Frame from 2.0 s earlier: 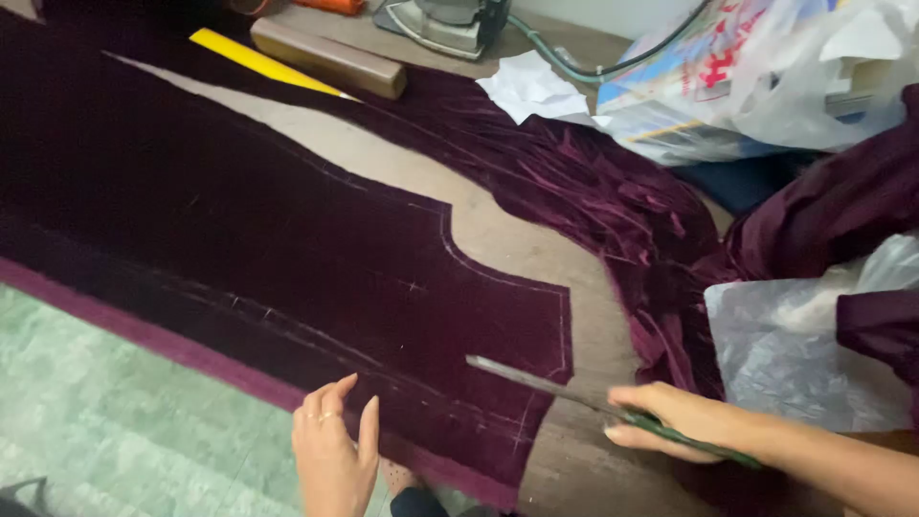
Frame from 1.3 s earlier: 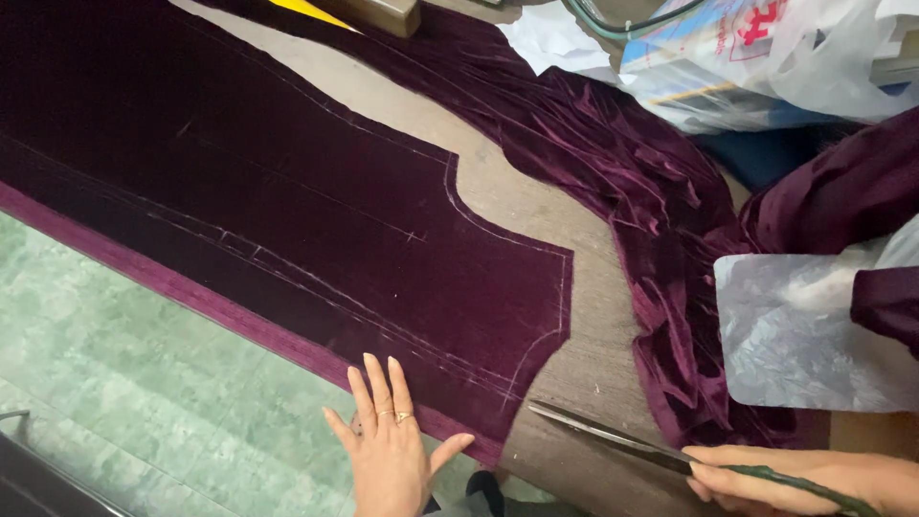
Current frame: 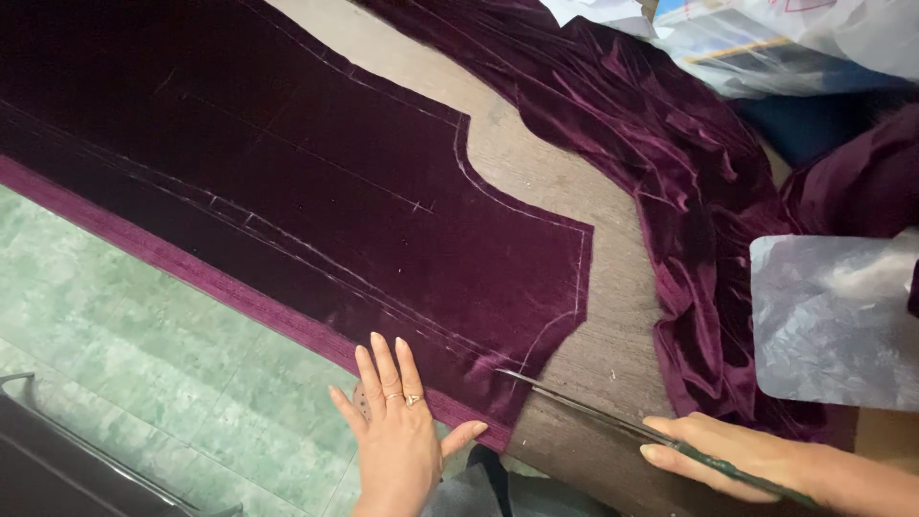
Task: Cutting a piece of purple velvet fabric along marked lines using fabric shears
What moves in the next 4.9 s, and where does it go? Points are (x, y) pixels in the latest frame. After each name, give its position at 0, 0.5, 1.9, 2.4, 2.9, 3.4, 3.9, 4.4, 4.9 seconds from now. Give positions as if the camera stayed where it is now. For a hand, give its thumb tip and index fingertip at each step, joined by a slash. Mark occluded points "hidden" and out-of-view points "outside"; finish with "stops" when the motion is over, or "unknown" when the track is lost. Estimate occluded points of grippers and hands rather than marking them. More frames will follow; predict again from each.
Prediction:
green-handled fabric shears: (649, 435) (628, 426) (598, 425) (568, 409) (558, 410) (532, 400) (508, 389) (508, 390) (470, 366)
left hand: (488, 426)/(398, 343) (492, 422)/(399, 339) (468, 415)/(367, 334) (399, 384)/(325, 303) (399, 381)/(321, 299) (397, 381)/(316, 297) (286, 322)/(275, 299) stops
right hand: (652, 455)/(638, 427) (628, 447)/(630, 413) (594, 447)/(603, 412) (556, 424)/(563, 397) (546, 427)/(552, 415) (512, 412)/(549, 433) (488, 400)/(498, 423) (490, 401)/(523, 427) (450, 377)/(451, 392)

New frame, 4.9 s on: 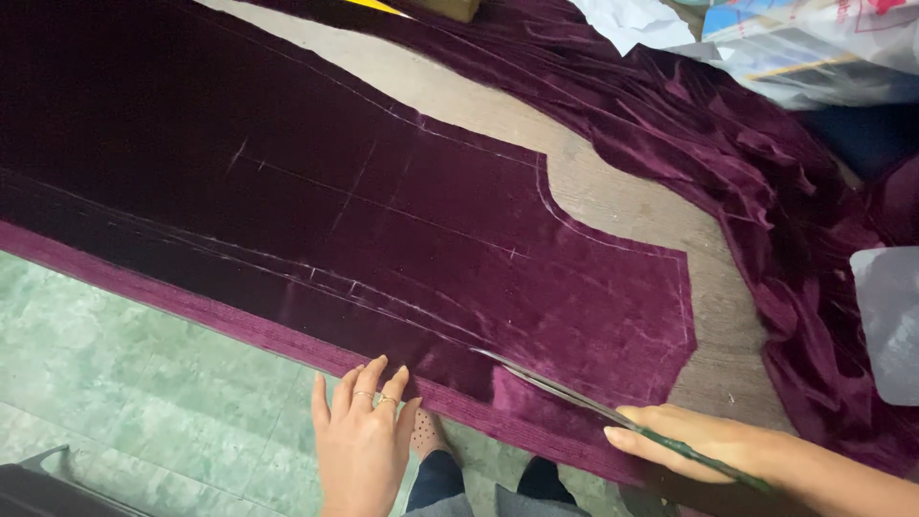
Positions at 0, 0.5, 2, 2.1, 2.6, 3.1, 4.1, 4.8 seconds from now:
green-handled fabric shears: (623, 421) (608, 414) (542, 384) (534, 380) (534, 379) (511, 364) (466, 342) (463, 340)
left hand: (416, 396)/(401, 370) (415, 396)/(400, 368) (326, 355)/(308, 322) (328, 361)/(310, 325) (325, 358)/(307, 324) (323, 351)/(306, 321) (298, 343)/(282, 307) (297, 343)/(282, 310)
right hand: (614, 438)/(601, 447) (594, 433)/(596, 447) (524, 397)/(553, 419) (518, 396)/(537, 419) (519, 395)/(553, 413) (491, 376)/(533, 385) (444, 356)/(452, 363) (437, 349)/(450, 371)

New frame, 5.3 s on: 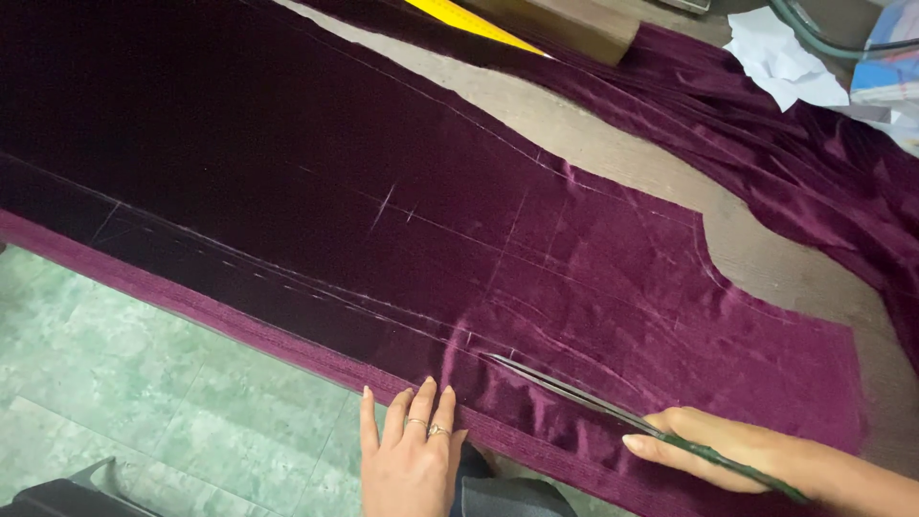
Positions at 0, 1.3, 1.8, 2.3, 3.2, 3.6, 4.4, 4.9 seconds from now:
green-handled fabric shears: (642, 427) (589, 393) (592, 395) (555, 378) (508, 352) (507, 346) (487, 342) (476, 337)
left hand: (465, 430)/(449, 389) (464, 422)/(446, 390) (427, 402)/(408, 365) (354, 375)/(338, 343) (347, 360)/(333, 333) (350, 362)/(336, 339) (269, 331)/(260, 301) (272, 333)/(262, 303)
right hand: (632, 447)/(674, 461) (572, 412)/(612, 420) (579, 418)/(616, 430) (541, 399)/(565, 414) (492, 373)/(530, 385) (502, 368)/(495, 376) (467, 361)/(507, 373) (460, 357)/(499, 370)

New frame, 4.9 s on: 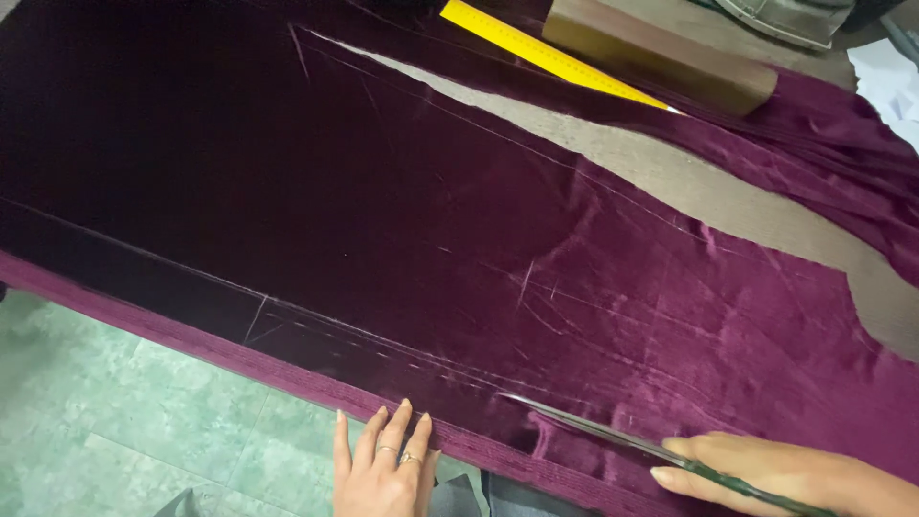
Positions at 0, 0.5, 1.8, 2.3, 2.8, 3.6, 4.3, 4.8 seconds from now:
green-handled fabric shears: (666, 455) (629, 445) (563, 423) (554, 426) (527, 413) (521, 417) (502, 413) (500, 418)
left hand: (436, 442)/(427, 415) (436, 445)/(425, 417) (336, 413)/(322, 382) (335, 411)/(322, 381) (330, 413)/(317, 382) (270, 400)/(262, 363) stops
right hand: (655, 480)/(701, 495) (613, 465)/(664, 476) (541, 441)/(583, 452) (533, 444)/(560, 463) (504, 430)/(552, 440) (500, 438)/(544, 449) (482, 434)/(525, 444) (478, 435)/(523, 450)

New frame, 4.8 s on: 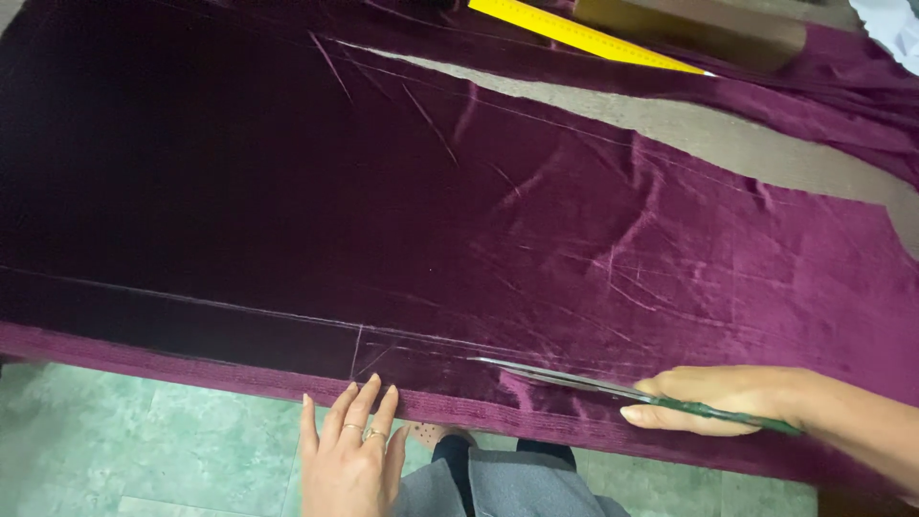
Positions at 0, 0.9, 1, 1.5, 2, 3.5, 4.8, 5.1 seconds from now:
green-handled fabric shears: (640, 396) (607, 390) (593, 387) (573, 385) (554, 381) (534, 303) (489, 257) (492, 258)
left hand: (407, 426)/(394, 389) (406, 424)/(393, 387) (405, 423)/(393, 389) (402, 424)/(391, 388) (407, 424)/(387, 387) (434, 412)/(411, 393) (420, 415)/(414, 394) (425, 413)/(415, 394)
right hand: (626, 417)/(670, 423) (594, 414)/(631, 420) (578, 411)/(618, 416) (554, 403)/(604, 409) (537, 401)/(584, 407) (533, 317)/(577, 331) (503, 272)/(526, 246) (506, 277)/(530, 245)

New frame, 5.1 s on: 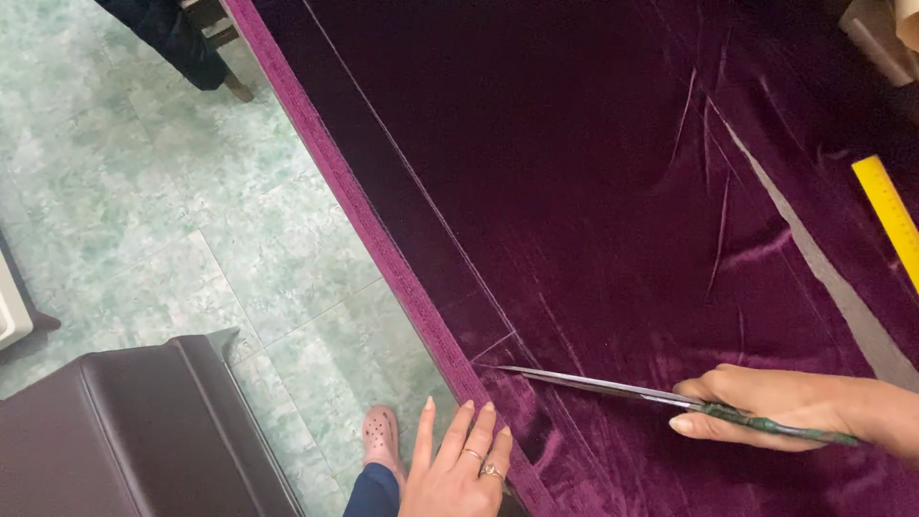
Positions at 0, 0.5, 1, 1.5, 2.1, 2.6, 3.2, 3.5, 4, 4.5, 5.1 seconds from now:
green-handled fabric shears: (675, 401) (655, 402) (650, 406) (660, 460) (654, 485) (642, 493) (612, 507) (601, 510) (582, 505) (561, 500) (560, 507)
left hand: (500, 457)/(504, 433) (497, 455)/(504, 433) (498, 461)/(505, 431) (500, 461)/(502, 422) (561, 479)/(561, 463) (457, 381)/(468, 362) (419, 361)/(444, 334) (415, 375)/(448, 350) (399, 369)/(446, 349) stops
right hand: (675, 431)/(726, 429) (646, 429)/(691, 433) (635, 430)/(687, 430) (639, 472)/(696, 481) (624, 502)/outside (621, 507)/outside (584, 515)/outside outside (548, 512)/outside (535, 509)/outside (530, 514)/outside

